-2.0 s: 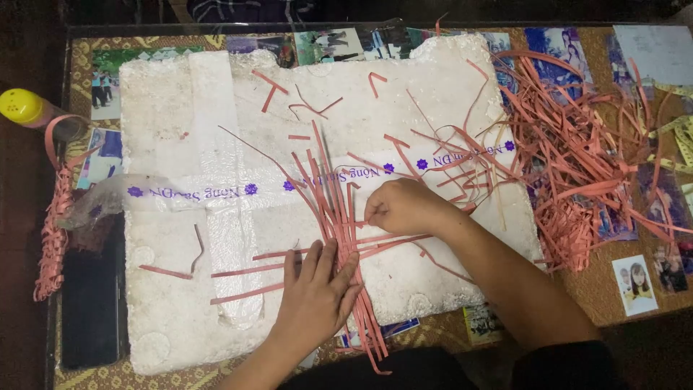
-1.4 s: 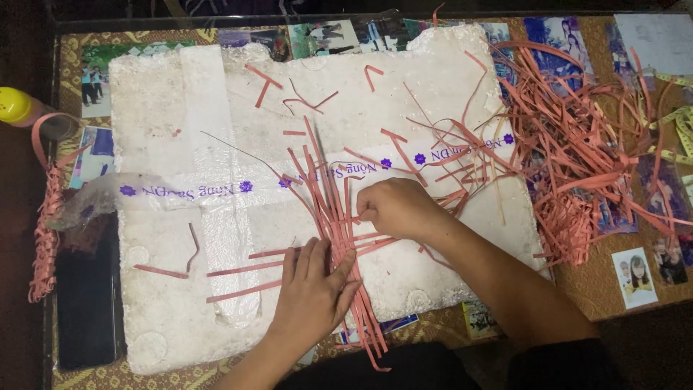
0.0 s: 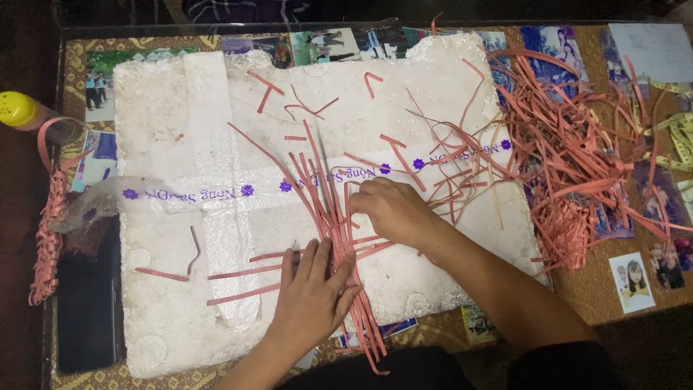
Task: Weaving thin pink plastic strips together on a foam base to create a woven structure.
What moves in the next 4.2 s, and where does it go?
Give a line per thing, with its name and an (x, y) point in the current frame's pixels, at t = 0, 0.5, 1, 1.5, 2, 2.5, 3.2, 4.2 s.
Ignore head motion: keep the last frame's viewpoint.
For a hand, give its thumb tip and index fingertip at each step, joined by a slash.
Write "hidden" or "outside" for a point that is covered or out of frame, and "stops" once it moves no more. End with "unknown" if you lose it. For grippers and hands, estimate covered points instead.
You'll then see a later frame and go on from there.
thin pink plastic strip: (417, 211) (414, 211) (414, 211) (411, 212) (409, 213) (394, 223) (375, 222) (358, 224)
right hand: (377, 208)/(359, 213) (375, 202)/(358, 210) (364, 206)/(360, 213) (365, 215)/(358, 220) (347, 223)/(357, 219) (392, 225)/(397, 230) (386, 222)/(388, 230) (364, 217)/(362, 224)

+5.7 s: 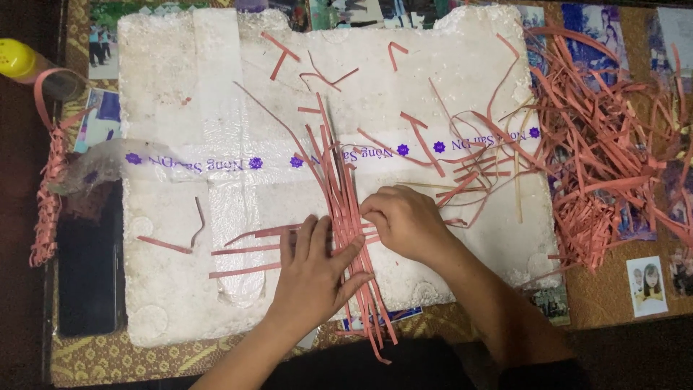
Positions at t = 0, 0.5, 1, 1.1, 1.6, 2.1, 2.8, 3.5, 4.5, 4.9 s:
left hand: (370, 277)/(361, 238) (370, 276)/(363, 237) (369, 275)/(359, 237) (370, 276)/(359, 237) (371, 274)/(358, 236) (370, 271)/(359, 236) (368, 270)/(356, 239) (368, 271)/(356, 239) (329, 254)/(336, 240) (331, 250)/(332, 242)
right hand: (374, 212)/(365, 214) (375, 215)/(366, 219) (372, 218)/(365, 222) (374, 218)/(365, 223) (365, 224)/(361, 218) (370, 223)/(354, 217) (356, 229)/(346, 222) (354, 223)/(348, 226) (361, 236)/(354, 236) (361, 232)/(356, 240)

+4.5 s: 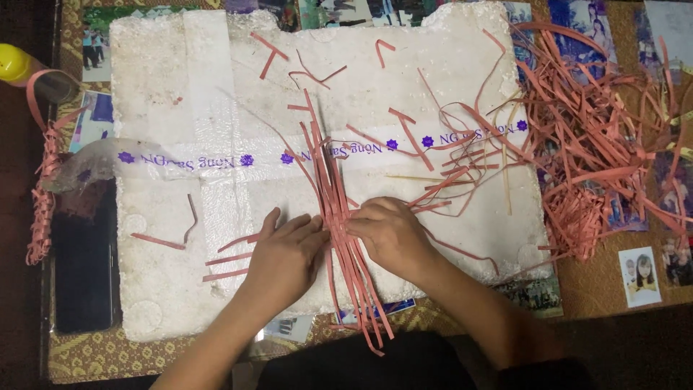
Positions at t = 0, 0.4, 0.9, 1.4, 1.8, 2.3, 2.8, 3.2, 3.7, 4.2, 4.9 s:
left hand: (322, 247)/(330, 234) (324, 243)/(325, 236) (322, 244)/(325, 236) (324, 241)/(323, 241) (325, 240)/(322, 241) (329, 242)/(323, 240) (326, 264)/(327, 249) (323, 258)/(326, 245) (320, 250)/(327, 243) (321, 247)/(325, 243) (320, 242)/(323, 241)

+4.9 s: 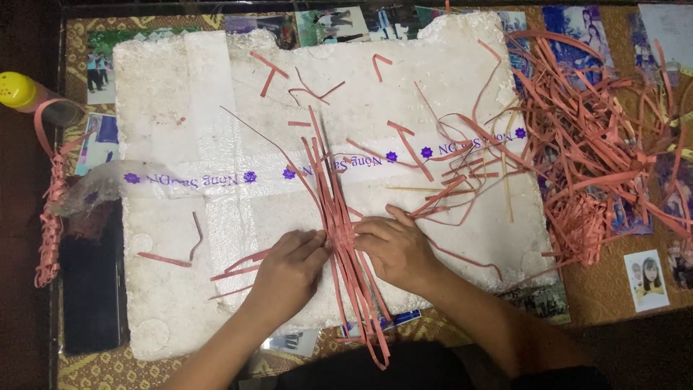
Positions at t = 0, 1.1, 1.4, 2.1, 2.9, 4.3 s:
left hand: (324, 255)/(327, 254) (366, 293)/(356, 243) stops
right hand: (364, 242)/(357, 248) (363, 241)/(356, 244) (391, 248)/(391, 241) (452, 265)/(452, 258) (377, 222)/(368, 226) (367, 225)/(353, 224)

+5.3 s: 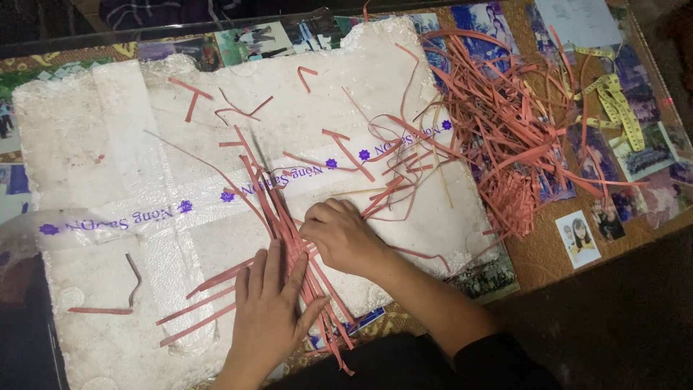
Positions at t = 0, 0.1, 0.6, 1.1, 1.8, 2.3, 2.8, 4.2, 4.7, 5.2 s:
long pink plastic strip: hidden hidden (518, 69) (558, 82) (554, 91) (570, 97) (589, 104) hidden hidden hidden
right hand: (313, 234)/(306, 239) (312, 234)/(308, 239) (312, 236)/(306, 240) (558, 87)/(554, 82) (567, 97)/(558, 93) unknown

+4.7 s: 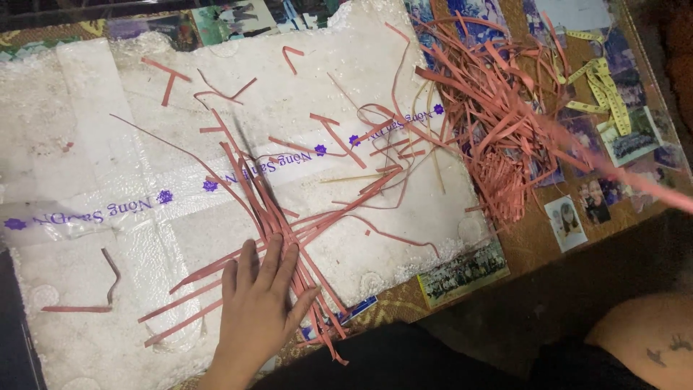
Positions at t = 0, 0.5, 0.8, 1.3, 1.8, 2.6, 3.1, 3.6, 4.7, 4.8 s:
long pink plastic strip: hidden hidden hidden (457, 38) (463, 51) (457, 80) (464, 90) (483, 119) (374, 210) (380, 206)

